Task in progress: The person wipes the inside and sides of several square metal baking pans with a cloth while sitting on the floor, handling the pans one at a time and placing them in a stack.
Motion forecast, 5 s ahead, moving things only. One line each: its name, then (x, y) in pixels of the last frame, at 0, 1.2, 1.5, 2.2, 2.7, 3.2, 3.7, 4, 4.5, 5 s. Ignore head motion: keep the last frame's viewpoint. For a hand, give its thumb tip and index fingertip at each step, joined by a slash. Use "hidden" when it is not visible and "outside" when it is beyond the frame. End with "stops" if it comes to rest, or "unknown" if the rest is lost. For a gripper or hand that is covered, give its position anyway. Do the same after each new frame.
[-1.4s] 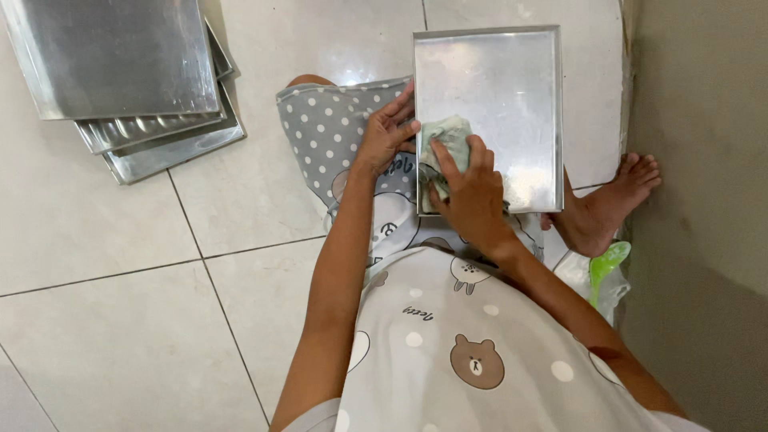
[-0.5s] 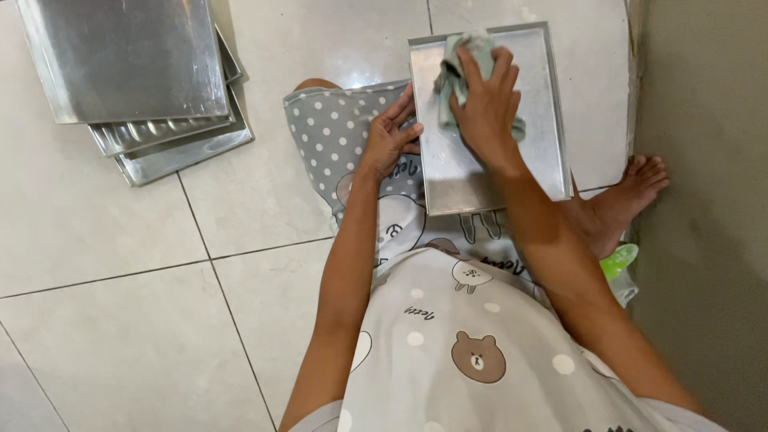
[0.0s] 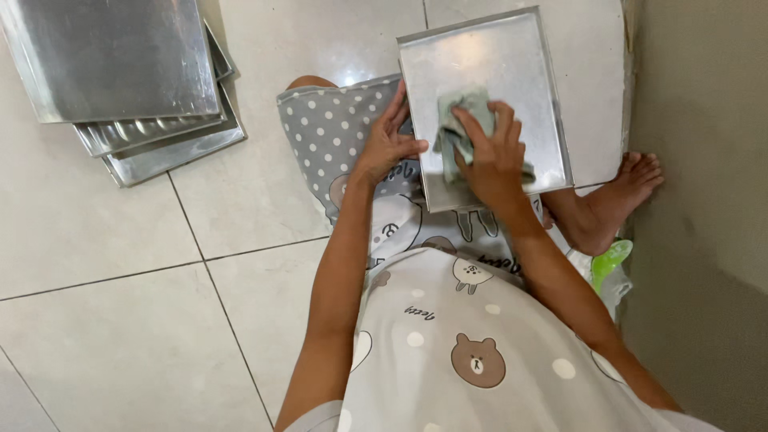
light green cloth: (466, 122) (469, 142) (484, 53) (508, 81) (510, 56) (443, 123) (447, 138) (435, 50) (453, 120) (457, 145)
metal baking pan: (485, 110) (485, 115) (484, 116) (490, 117) (491, 119) (491, 125) (493, 119) stops
left hand: (427, 147)/(401, 85) (428, 150)/(408, 87) (427, 145)/(407, 82) (429, 148)/(413, 90) (432, 144)/(418, 87) (431, 153)/(418, 96) (423, 130)/(415, 91) (429, 138)/(415, 89) (432, 144)/(417, 87) (432, 157)/(414, 92)
right hand: (458, 151)/(455, 110) (450, 189)/(467, 134) (464, 84)/(479, 36) (523, 70)/(527, 43) (513, 93)/(510, 44) (440, 145)/(441, 107) (444, 170)/(443, 127) (432, 81)/(437, 35) (453, 147)/(451, 105) (457, 179)/(454, 134)

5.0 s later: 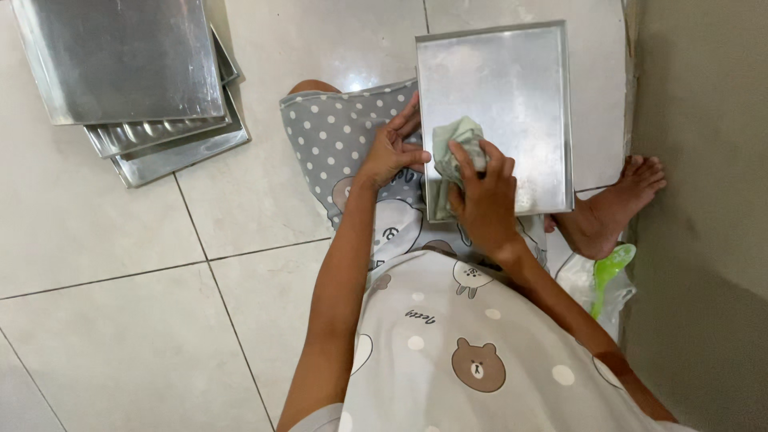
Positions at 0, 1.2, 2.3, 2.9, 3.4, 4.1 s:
light green cloth: (456, 149) (473, 139) (500, 67) (440, 56) (444, 87) (521, 73)
metal baking pan: (494, 122) (487, 119) (490, 126) (497, 122) (492, 106) (496, 131)
left hand: (432, 160)/(415, 97) (436, 170)/(409, 91) (435, 165)/(422, 94) (437, 165)/(421, 94) (428, 146)/(419, 101) (422, 165)/(417, 112)
right hand: (457, 183)/(453, 138) (471, 162)/(473, 120) (494, 96)/(510, 55) (435, 94)/(439, 47) (438, 109)/(446, 67) (513, 80)/(537, 37)

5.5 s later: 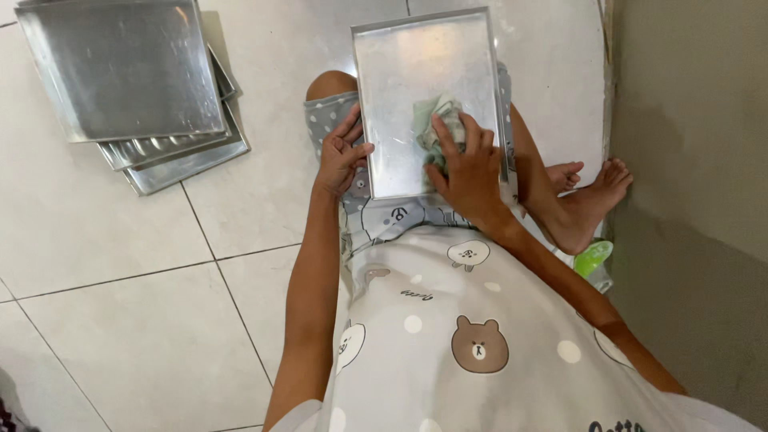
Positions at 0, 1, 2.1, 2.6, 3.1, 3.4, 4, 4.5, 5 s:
light green cloth: (437, 127) (371, 61) (451, 65) (438, 106) (418, 67) (391, 103) (394, 117) (440, 80) (431, 8)
metal baking pan: (430, 104) (411, 117) (416, 98) (424, 91) (414, 97) (411, 95) (404, 100) (394, 123) (195, 115)
left hand: (372, 145)/(359, 107) (353, 92)/(356, 73) (357, 102)/(342, 62) (362, 99)/(345, 68) (354, 92)/(338, 68) (356, 91)/(343, 71) (357, 90)/(350, 68) (371, 95)/(350, 70) (202, 132)/(169, 134)
right hand: (429, 164)/(435, 117) (373, 75)/(370, 36) (450, 86)/(457, 44) (444, 132)/(437, 96) (412, 96)/(418, 50) (391, 132)/(388, 91) (395, 139)/(391, 103) (445, 92)/(450, 49) (445, 4)/outside

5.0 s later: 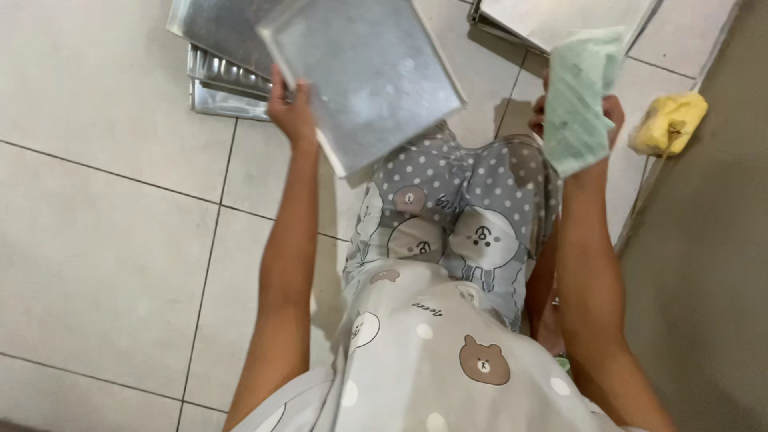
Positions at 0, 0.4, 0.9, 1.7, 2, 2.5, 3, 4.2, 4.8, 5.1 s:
light green cloth: (581, 101) (502, 62) (525, 71) (578, 89) (588, 88) (595, 99) (581, 95) (521, 162) (467, 122) (538, 139)
metal baking pan: (360, 70) (263, 21) (274, 14) (279, 7) stops
metal baking pan: (564, 17) (564, 17) (564, 17) (564, 1) outside outside outside (515, 161) (511, 159) (512, 166)
left hand: (303, 81)/(274, 66) (221, 53)/(195, 56) (248, 38)/(199, 15) outside outside outside outside (463, 147)/(454, 120) (452, 142)/(449, 126) (458, 151)/(450, 126)
right hand: (598, 104)/(557, 65) (521, 57)/(512, 23) (541, 67)/(538, 32) (600, 85)/(603, 42) (610, 91)/(604, 48) (619, 100)/(617, 48) (607, 95)/(602, 48) (504, 183)/(529, 153) (460, 143)/(467, 117) (530, 151)/(548, 125)

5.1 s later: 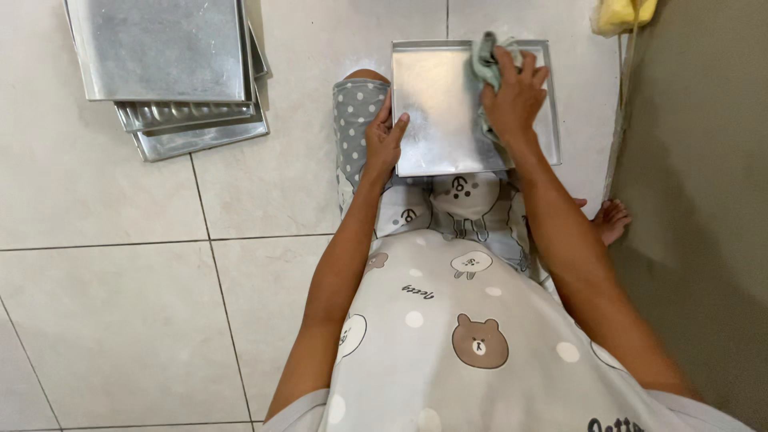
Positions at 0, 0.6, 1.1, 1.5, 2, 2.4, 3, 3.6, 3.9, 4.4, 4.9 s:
light green cloth: (490, 70) (394, 75) (396, 93) (389, 129) (412, 115) (414, 88) (402, 95) (408, 132) (414, 81) (441, 63) (451, 120)
metal baking pan: (474, 108) (467, 108) (471, 121) (458, 120) (463, 112) (458, 111) (460, 118) (459, 122) (460, 116) stops
left hand: (407, 116)/(390, 91) (376, 104)/(385, 88) (377, 105)/(393, 93) (367, 81)/(391, 66) (367, 96)/(379, 108) (388, 108)/(399, 88) (386, 105)/(394, 95) (390, 100)/(390, 79) (401, 103)/(390, 74) (412, 132)/(395, 76) (416, 119)/(392, 79)
right hand: (486, 86)/(495, 50) (389, 92)/(394, 57) (393, 111)/(397, 74) (392, 150)/(386, 120) (417, 124)/(417, 92) (411, 107)/(419, 66) (403, 118)/(406, 82) (411, 148)/(411, 117) (416, 97)/(419, 63) (438, 78)/(449, 45) (447, 142)/(456, 110)

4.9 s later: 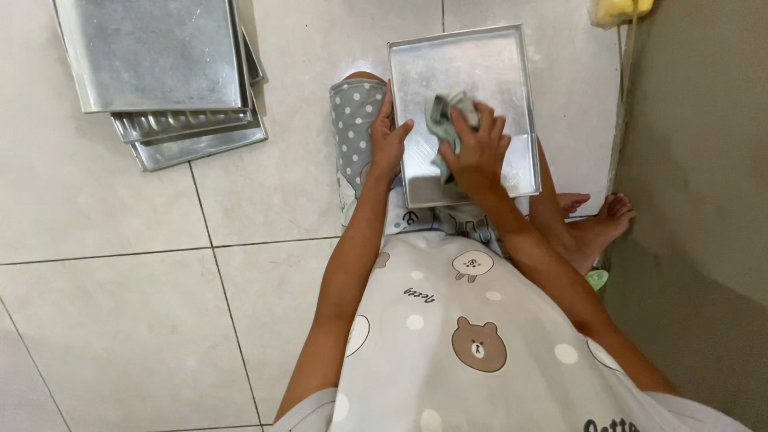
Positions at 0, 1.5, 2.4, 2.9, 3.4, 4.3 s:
light green cloth: (449, 122) (488, 68) (458, 121) (456, 60) (439, 74) (406, 121)
left hand: (413, 121)/(388, 82) (404, 117)/(384, 72) (400, 114)/(380, 73) (402, 111)/(380, 71) (403, 115)/(382, 74) (389, 100)/(384, 80)
right hand: (446, 144)/(454, 112) (486, 71)/(497, 43) (461, 141)/(467, 106) (454, 73)/(470, 36) (435, 87)/(447, 56) (411, 133)/(410, 101)

